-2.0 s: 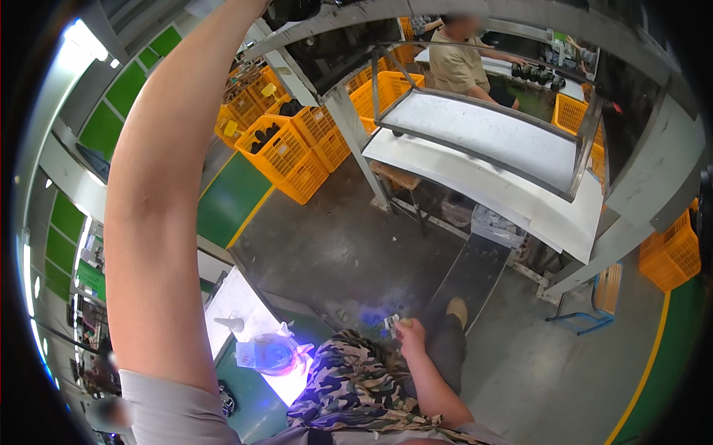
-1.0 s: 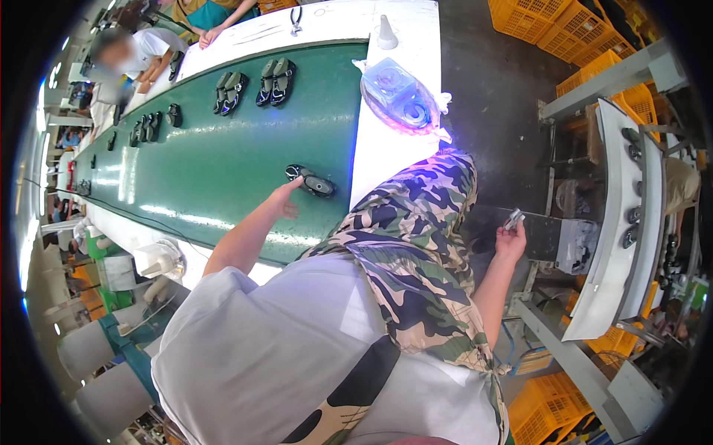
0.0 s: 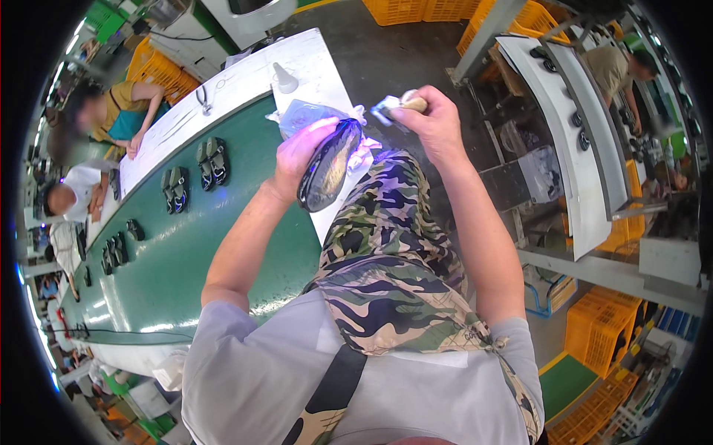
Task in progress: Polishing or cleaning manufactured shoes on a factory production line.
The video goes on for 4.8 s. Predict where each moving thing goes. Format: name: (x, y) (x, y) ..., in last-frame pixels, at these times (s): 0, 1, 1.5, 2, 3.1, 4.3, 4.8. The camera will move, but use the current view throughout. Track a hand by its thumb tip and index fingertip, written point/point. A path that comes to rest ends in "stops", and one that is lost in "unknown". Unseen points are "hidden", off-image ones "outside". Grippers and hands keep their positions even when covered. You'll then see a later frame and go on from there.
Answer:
small cloth-wrapped brush: (399, 106) (410, 113) (402, 117) (394, 142) (447, 143) (472, 190) (463, 190)
glossy black shoe on green last: (331, 165) (367, 153) (361, 164) (359, 146) (385, 132) hidden hidden
left hand: (339, 155)/(332, 126) (351, 182)/(357, 156) (358, 187)/(376, 159) (356, 151)/(367, 139) (373, 129)/(387, 113) unknown
right hand: (396, 112)/(407, 106) (405, 120)/(418, 113) (400, 124)/(415, 120) (393, 149)/(405, 142) (443, 147)/(455, 147) (476, 190)/(479, 193) (465, 191)/(469, 193)

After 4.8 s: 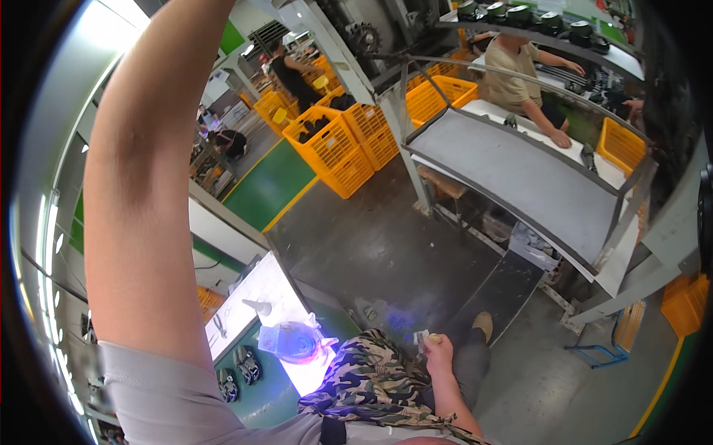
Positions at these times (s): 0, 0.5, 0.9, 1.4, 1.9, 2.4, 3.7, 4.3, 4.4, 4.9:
small cloth-wrapped brush: (423, 339) (423, 340) (441, 333) (430, 326) (327, 340) (309, 336) (280, 342) (261, 354) (258, 355) (253, 346)
glossy black shoe on green last: (252, 362) (252, 362) (252, 362) (252, 362) (254, 359) (260, 412) (235, 385) (239, 387) (241, 385) (253, 378)
glossy black shoe on green last: (243, 366) (243, 366) (243, 366) (243, 366) (247, 361) (254, 418) (268, 414) stops
left hand: outside outside (314, 375)/(306, 364) (267, 371)/(256, 370) (265, 355)/(258, 353) (274, 437)/(276, 428) (263, 378)/(246, 369) (263, 375)/(249, 364) (265, 375)/(250, 363) (280, 392)/(272, 368)
right hand: (425, 339)/(432, 338) (425, 339)/(431, 339) (444, 327)/(443, 326) (432, 321)/(432, 321) (330, 338)/(331, 334) (315, 342)/(311, 340) (280, 342)/(284, 338) (259, 357)/(263, 351) (257, 358)/(260, 352) (254, 350)/(256, 344)

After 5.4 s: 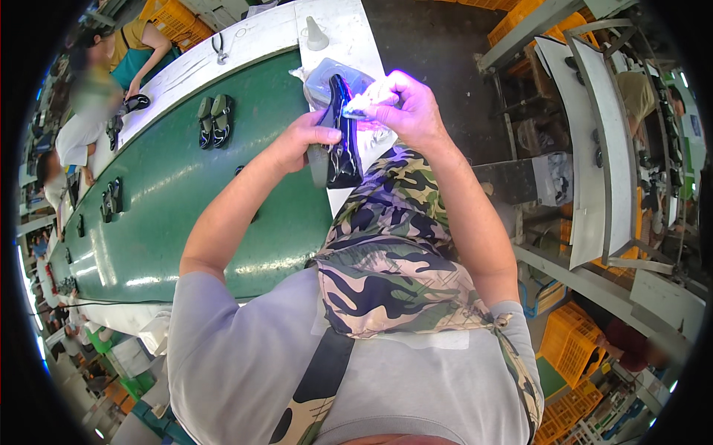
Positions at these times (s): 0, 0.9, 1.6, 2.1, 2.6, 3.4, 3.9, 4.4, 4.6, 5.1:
small cloth-wrapped brush: (370, 100) (400, 134) (485, 134) (495, 174) (488, 166) (489, 144) (391, 90) (389, 97) (387, 104) (403, 112)
glossy black shoe on green last: (339, 136) (346, 145) (445, 98) (637, 112) (641, 150) stops
glossy black shoe on green last: (242, 176) (242, 176) (242, 176) (242, 176) (242, 176) (259, 187) (310, 149) (340, 159) (346, 158) (354, 133)
left hand: (337, 135)/(352, 120) (325, 120)/(354, 123) (412, 90)/(417, 69) (631, 109)/(628, 81) (579, 140)/(584, 118) (270, 193)/(259, 190) (309, 138)/(299, 117) (340, 146)/(345, 128) (343, 140)/(353, 120) (344, 136)/(358, 103)
right hand: (366, 108)/(381, 102) (398, 145)/(414, 138) (485, 140)/(490, 139) (495, 170)/(496, 174) (489, 168)/(491, 169) (493, 140)/(495, 142) (391, 94)/(399, 89) (388, 99)/(397, 96) (386, 109)/(396, 104) (398, 117)/(410, 111)

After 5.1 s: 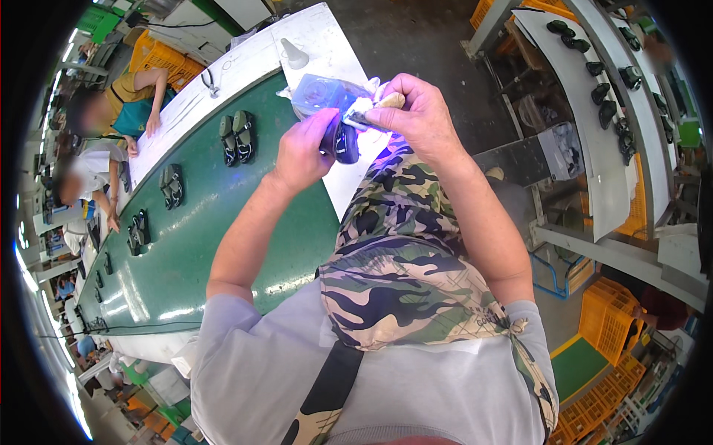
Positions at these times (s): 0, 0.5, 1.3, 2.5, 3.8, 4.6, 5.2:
small cloth-wrapped brush: (373, 108) (375, 98) (368, 142) (483, 142) (495, 152) (366, 102) (364, 112)
glossy black shoe on green last: (341, 139) (344, 155) (337, 153) (669, 137) hidden hidden hidden
glossy black shoe on green last: (245, 136) (245, 136) (245, 136) hidden (259, 126) (234, 183) (238, 185)
glossy black shoe on green last: (228, 140) (228, 140) (228, 140) hidden (244, 126) (227, 195) (232, 199)
left hand: (331, 143)/(336, 109) (343, 189)/(348, 149) (331, 136)/(349, 141) (523, 33)/(520, 20) (260, 137)/(242, 133) (234, 215)/(239, 211) (249, 190)/(235, 188)
right hand: (369, 114)/(380, 106) (374, 104)/(384, 97) (368, 150)/(379, 139) (478, 141)/(484, 144) (501, 148)/(502, 148) (373, 112)/(373, 109) (370, 116)/(368, 113)

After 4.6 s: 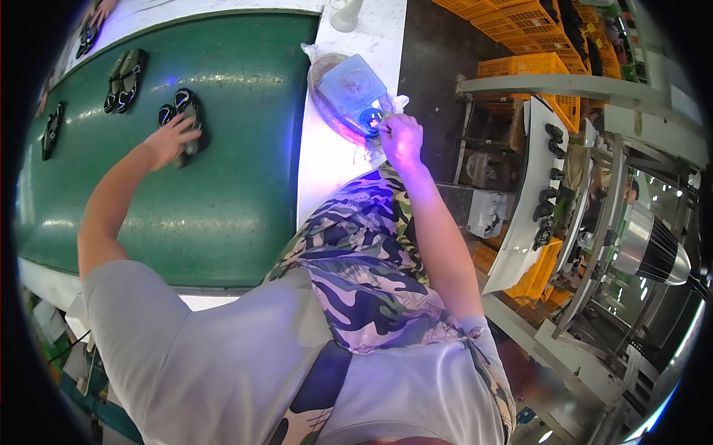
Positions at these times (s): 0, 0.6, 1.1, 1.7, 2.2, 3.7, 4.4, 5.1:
small cloth-wrapped brush: (384, 115) (375, 121) (391, 132) (411, 129) (415, 140) (414, 170) (426, 207) (471, 203)
glossy black shoe on green last: (188, 120) (191, 123) (220, 145) (339, 157) (365, 178) (363, 178) (360, 174) (388, 165)
left hand: (171, 158)/(178, 153) (199, 132)/(182, 121) (224, 161)/(205, 144) (353, 161)/(356, 126) (371, 162)/(390, 145) (368, 181)/(369, 166) (368, 152)/(382, 158) (395, 146)/(421, 161)
right hand: (384, 127)/(387, 125) (378, 128)/(378, 125) (394, 132)/(399, 133) (410, 133)/(418, 133) (414, 143)/(423, 142) (407, 174)/(422, 175) (423, 214)/(438, 212) (463, 208)/(474, 213)

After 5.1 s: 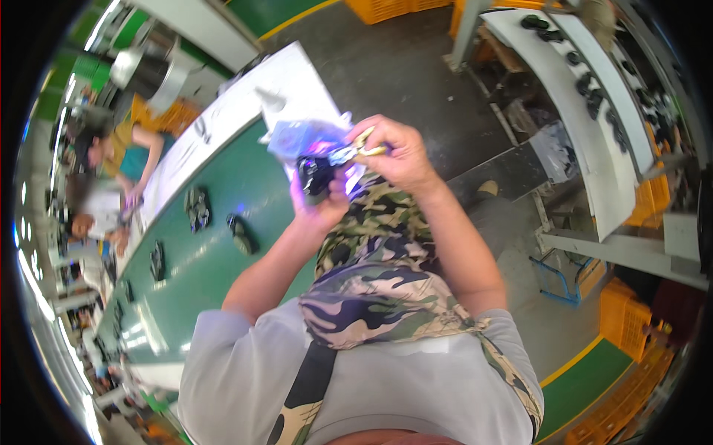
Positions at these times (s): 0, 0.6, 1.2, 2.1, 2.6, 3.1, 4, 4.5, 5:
small cloth-wrapped brush: (356, 149) (450, 172) (455, 170) (469, 158) (444, 149) (383, 127) (361, 138) (346, 131) (347, 156)
glossy black shoe on green last: (316, 176) outside hidden hidden hidden hidden hidden hidden hidden
glossy black shoe on green last: (241, 234) (241, 234) (241, 234) (255, 226) (254, 215) (319, 185) (338, 171) (333, 183) (325, 177)
left hand: (301, 161)/(339, 154) outside unknown
right hand: (357, 159)/(370, 154) (449, 172)/(456, 173) (453, 171)/(459, 172) (472, 154)/(469, 154) (446, 145)/(452, 148) (380, 133)/(391, 127) (359, 147)/(372, 138) (346, 137)/(358, 129) (348, 163)/(358, 156)

